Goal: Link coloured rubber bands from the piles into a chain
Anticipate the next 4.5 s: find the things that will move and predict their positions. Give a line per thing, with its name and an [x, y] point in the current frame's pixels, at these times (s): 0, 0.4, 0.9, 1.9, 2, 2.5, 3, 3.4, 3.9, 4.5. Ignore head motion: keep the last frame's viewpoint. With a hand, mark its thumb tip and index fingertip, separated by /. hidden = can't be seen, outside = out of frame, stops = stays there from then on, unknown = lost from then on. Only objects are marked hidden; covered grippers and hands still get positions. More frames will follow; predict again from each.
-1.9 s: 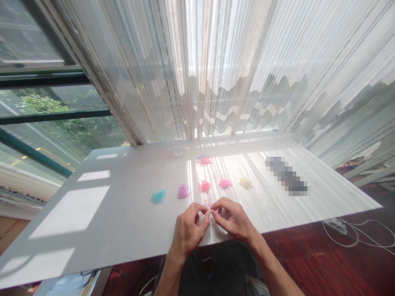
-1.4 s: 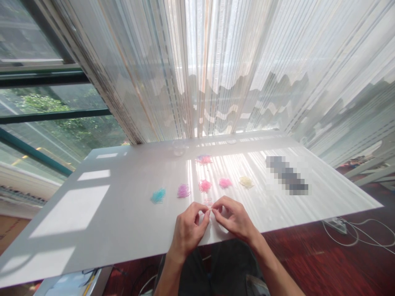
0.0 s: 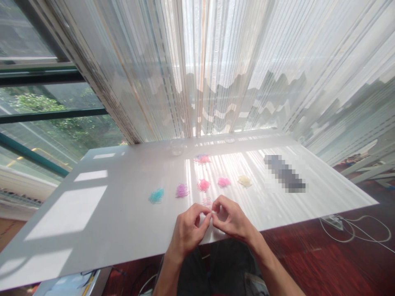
right hand: [213, 215]/[216, 214] [215, 214]/[216, 215] [215, 213]/[216, 214] [216, 212]/[216, 214] [216, 211]/[216, 214] [214, 209]/[213, 211] [217, 211]/[217, 213] [217, 210]/[217, 212] [226, 203]/[226, 206] [249, 180]/[248, 182]

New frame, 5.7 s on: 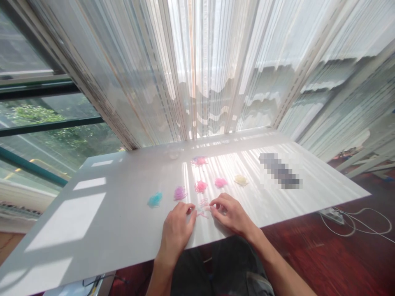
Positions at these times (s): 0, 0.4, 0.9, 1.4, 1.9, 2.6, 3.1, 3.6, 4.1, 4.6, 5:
left hand: [193, 212]/[195, 210] [196, 211]/[197, 213] [191, 212]/[192, 210] [195, 210]/[197, 212] [205, 211]/[208, 211] stops

